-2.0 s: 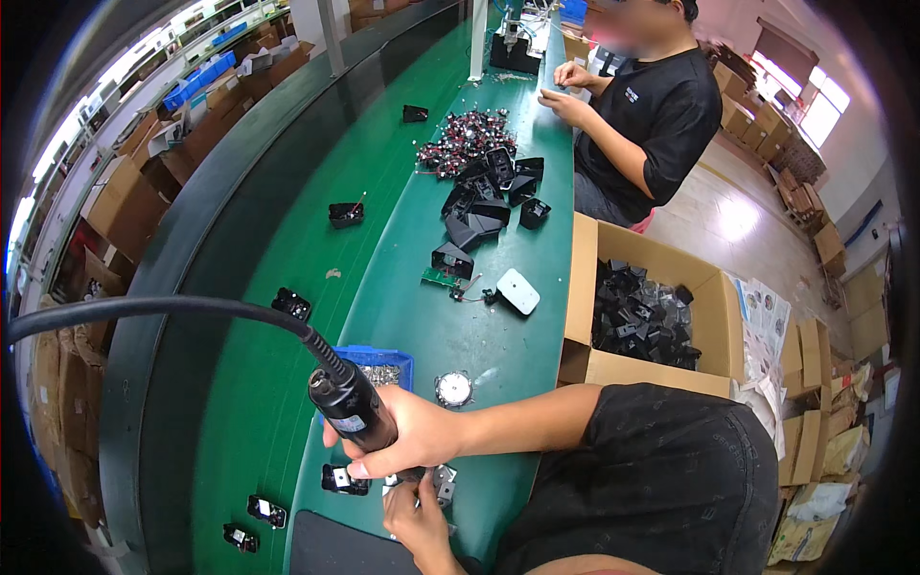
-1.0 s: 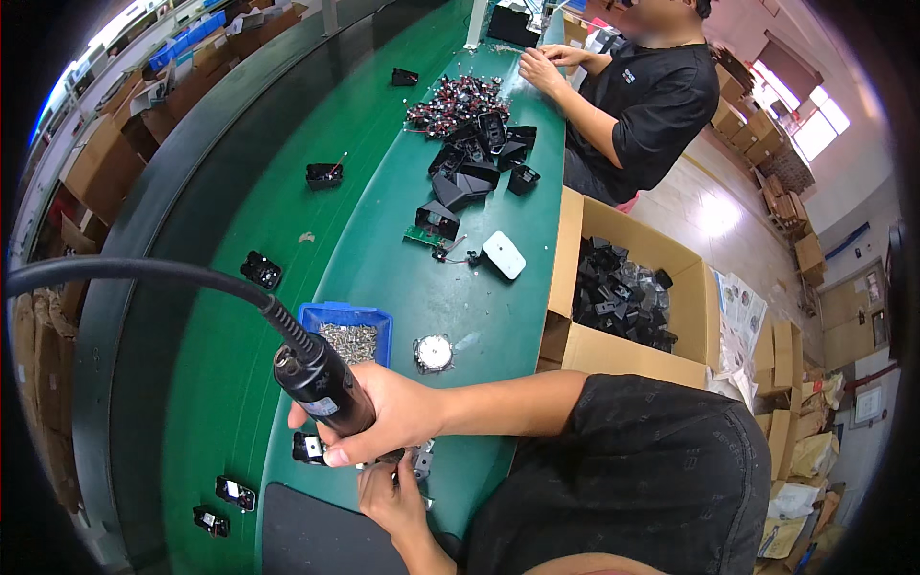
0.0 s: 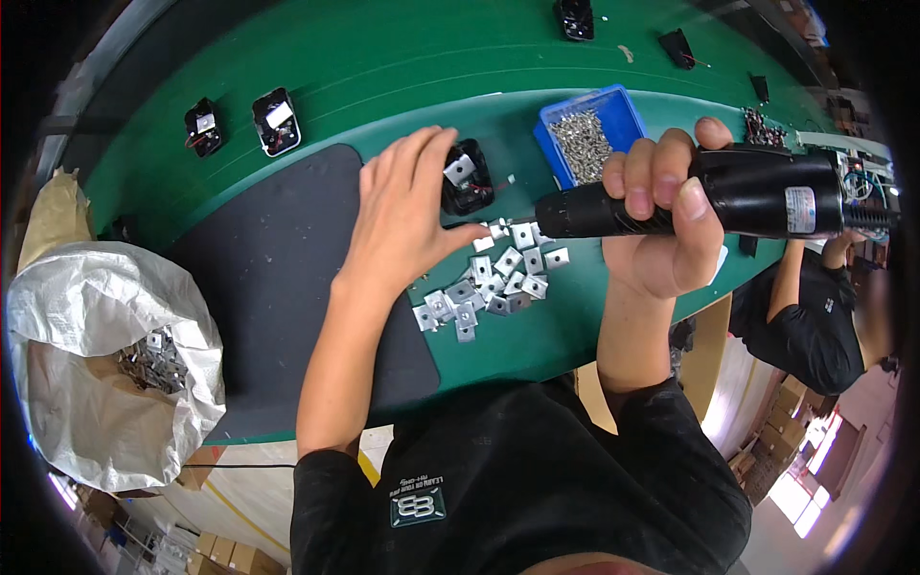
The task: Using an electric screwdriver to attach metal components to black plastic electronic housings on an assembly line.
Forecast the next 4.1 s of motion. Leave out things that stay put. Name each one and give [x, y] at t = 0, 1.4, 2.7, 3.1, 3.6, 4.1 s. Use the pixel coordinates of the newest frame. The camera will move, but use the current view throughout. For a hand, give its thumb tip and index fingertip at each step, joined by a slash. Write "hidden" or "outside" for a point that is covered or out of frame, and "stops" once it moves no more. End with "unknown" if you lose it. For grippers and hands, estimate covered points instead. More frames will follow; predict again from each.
black electric screwdriver: [704, 194] [623, 125] [682, 154] [709, 153] [688, 168] [721, 140]
black plastic housing: [464, 177] [467, 168] hidden [396, 66] stops
left hand: [469, 226]/[450, 135] [489, 218]/[476, 145] [436, 107]/[438, 34] [568, 192]/[582, 160] [525, 249]/[513, 221] [493, 285]/[501, 251]
right hand: [690, 199]/[699, 112] [594, 122]/[630, 56] [674, 226]/[666, 157] [702, 231]/[693, 167] [667, 229]/[669, 168] [673, 140]/[683, 103]

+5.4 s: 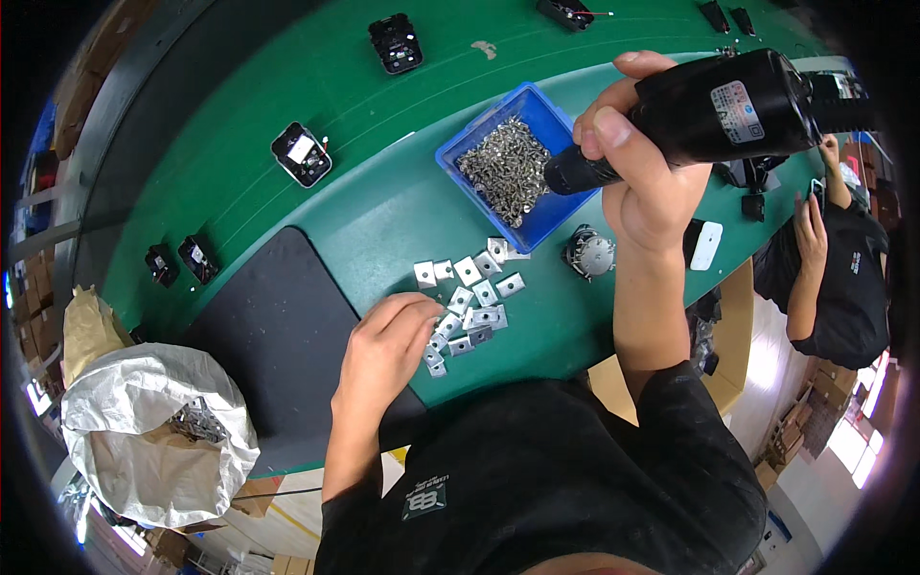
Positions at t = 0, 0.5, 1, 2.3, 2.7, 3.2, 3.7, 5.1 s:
black electric screwdriver: [683, 118] [712, 136] [704, 133] [671, 86] [691, 127] [711, 234] [629, 248] [693, 252]
black plastic housing: [395, 43] [395, 43] [395, 43] [415, 257] stops
small square metal plate: [436, 319] [373, 135] [386, 43] [407, 250] [411, 249] [415, 247] stops
left hand: [434, 324]/[435, 311] [371, 143]/[366, 127] [372, 47]/[365, 41] [393, 266]/[390, 206] [486, 262]/[478, 237] [495, 261]/[498, 244] [469, 324]/[464, 317] [498, 324]/[495, 314]
right hand: [605, 121]/[620, 56] [608, 125]/[648, 70] [599, 131]/[636, 67] [608, 126]/[598, 50] [628, 210]/[608, 93] [704, 181]/[671, 65] [580, 240]/[606, 154] [644, 316]/[621, 200]

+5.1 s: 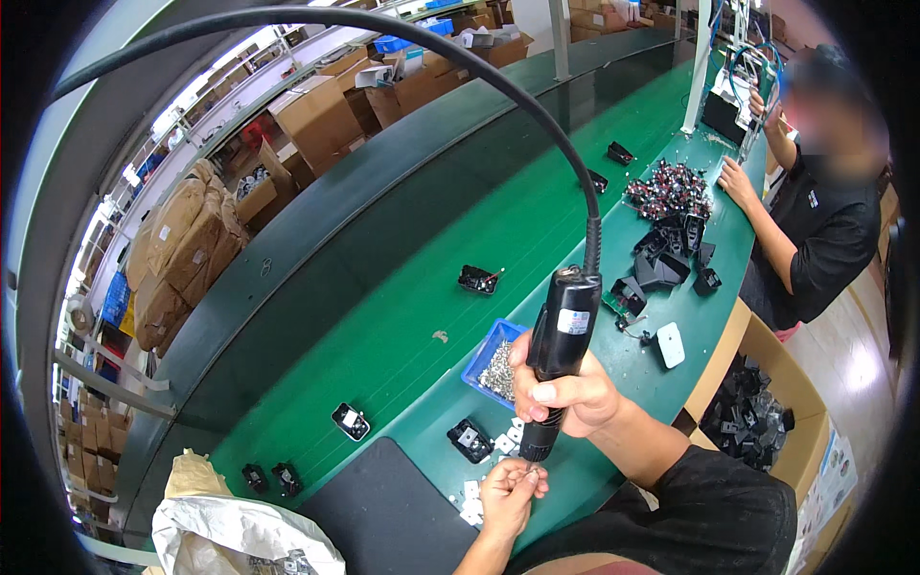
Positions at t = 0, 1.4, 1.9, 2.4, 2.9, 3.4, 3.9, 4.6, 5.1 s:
black electric screwdriver: [556, 356] [545, 335] [496, 386] [480, 395] [473, 393] [467, 394] [463, 395] [474, 384] [512, 361]
black plastic housing: [470, 440] [470, 440] [470, 440] [467, 439] [466, 436] [465, 434] [464, 433] [464, 429] [423, 406]
small square metal plate: [467, 436] [467, 436] [467, 436] [472, 434] [471, 431] [471, 430] [470, 429] [470, 425] [422, 402]
left hand: [535, 474]/[529, 467] [444, 476]/[412, 447] [474, 466]/[439, 418] [485, 463]/[456, 415] [485, 458]/[457, 411] [485, 456]/[458, 410] [486, 455]/[459, 411] [492, 449]/[462, 406] [446, 424]/[412, 387]
right hand: [539, 396]/[513, 356] [504, 389]/[490, 334] [495, 377]/[476, 336] [469, 397]/[465, 345] [471, 395]/[457, 351] [466, 399]/[452, 352] [466, 405]/[449, 360] [460, 402]/[461, 363] [517, 367]/[490, 320]

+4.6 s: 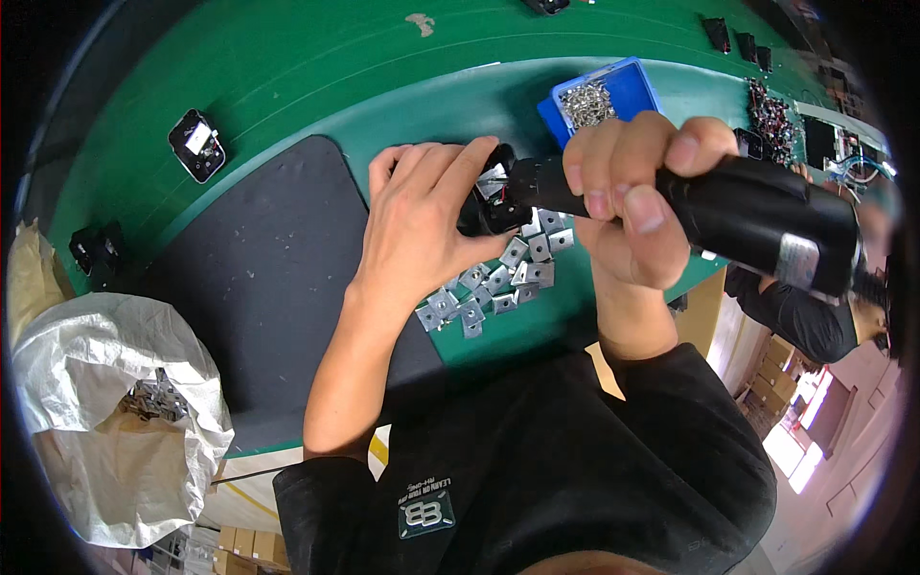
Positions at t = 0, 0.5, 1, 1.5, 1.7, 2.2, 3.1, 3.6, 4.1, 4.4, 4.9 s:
black electric screwdriver: [704, 206] [788, 252] [684, 187] [721, 226] [740, 241] [744, 228] [760, 222] [759, 213] [759, 232] [751, 262] [748, 277]
black plastic housing: [494, 191] [435, 116] [401, 82] [368, 78] [339, 61] [303, 92] stops
black plastic housing with red wire: [546, 4] [546, 4] [546, 4] [546, 4] [546, 4] [546, 4] [546, 4] outside [454, 179] [496, 163] [496, 163]
small square metal plate: [492, 181] [419, 104] [386, 70] [362, 66] [329, 50] [305, 66] [271, 93] stops
small square metal plate: hidden hidden hidden [411, 112] [411, 112] [405, 113] outside outside [451, 168] [492, 159] [492, 159]
left hand: [497, 230]/[492, 144] [437, 155]/[417, 72] [414, 113]/[367, 34] [396, 108]/[340, 35] [364, 89]/[305, 30] [396, 116]/[404, 84] outside outside [442, 171]/[440, 124] [530, 275]/[527, 229] [560, 274]/[560, 249]
right hand: [627, 198]/[690, 138] [789, 269]/[815, 175] [593, 200]/[612, 127] [658, 227]/[665, 139] [684, 241]/[693, 143] [709, 230]/[716, 137] [704, 244]/[707, 153] [692, 244]/[696, 154] [752, 257]/[759, 134] [786, 297]/[809, 200] [794, 324]/[825, 234]

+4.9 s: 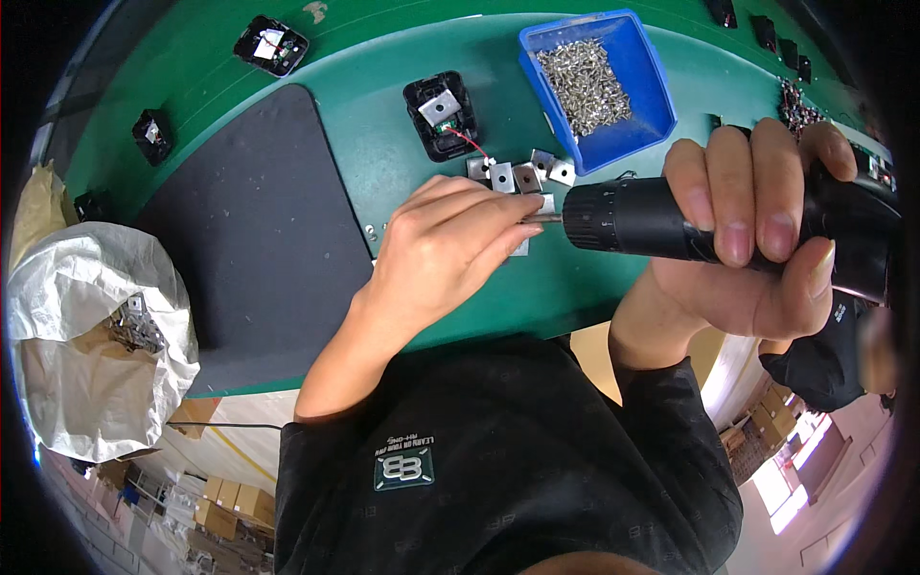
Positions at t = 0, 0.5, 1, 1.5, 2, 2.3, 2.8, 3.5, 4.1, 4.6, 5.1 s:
black electric screwdriver: [740, 223] [749, 242] [739, 212] [720, 168] [674, 89] [676, 83] [664, 76] [652, 67] [636, 42] [662, 26] outside
black plastic housing with red wire: [441, 116] [441, 116] [441, 116] [441, 116] [448, 116] [452, 114] [453, 114] [454, 112] [464, 107] [479, 122] [388, 132]
small square metal plate: [438, 108] [438, 108] [438, 108] [438, 108] [444, 105] [449, 102] [449, 102] [451, 102] [461, 95] hidden hidden
left hand: [526, 234]/[526, 205] [533, 254]/[523, 161] [503, 222]/[505, 192] [497, 212]/[482, 118] [466, 165]/[453, 72] [474, 165]/[463, 70] [472, 165]/[464, 71] [471, 164]/[464, 69] [476, 165]/[473, 73] [469, 159]/[451, 73] [429, 142]/[389, 84]
right hand: [809, 299]/[843, 163] [804, 354]/[853, 216] [826, 334]/[867, 189] [808, 274]/[840, 135] [698, 88]/outside [693, 79]/outside [655, 61]/outside [618, 74]/outside [643, 98]/outside [532, 13]/outside outside

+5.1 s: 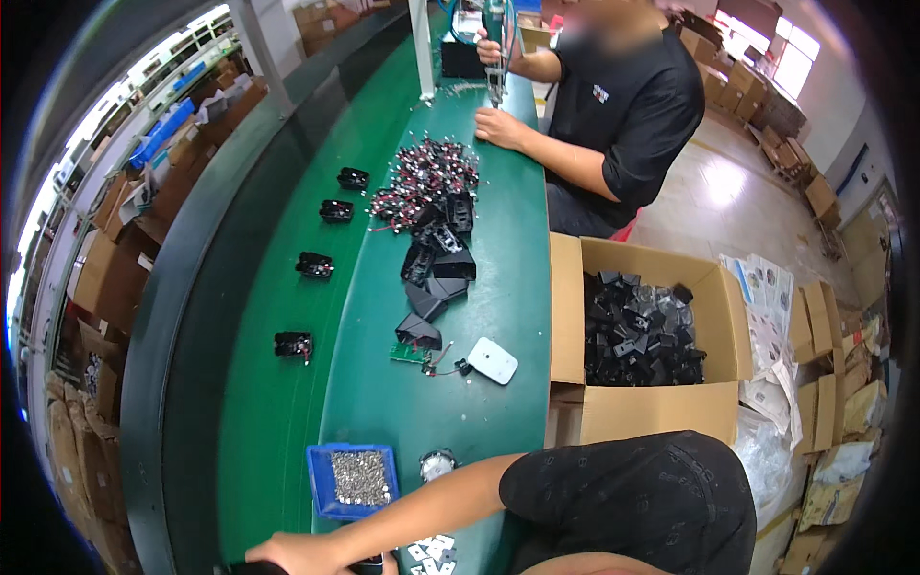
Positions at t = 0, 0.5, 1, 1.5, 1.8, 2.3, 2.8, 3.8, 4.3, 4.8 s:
black electric screwdriver: [256, 569] hidden hidden hidden hidden hidden hidden outside outside [291, 566]

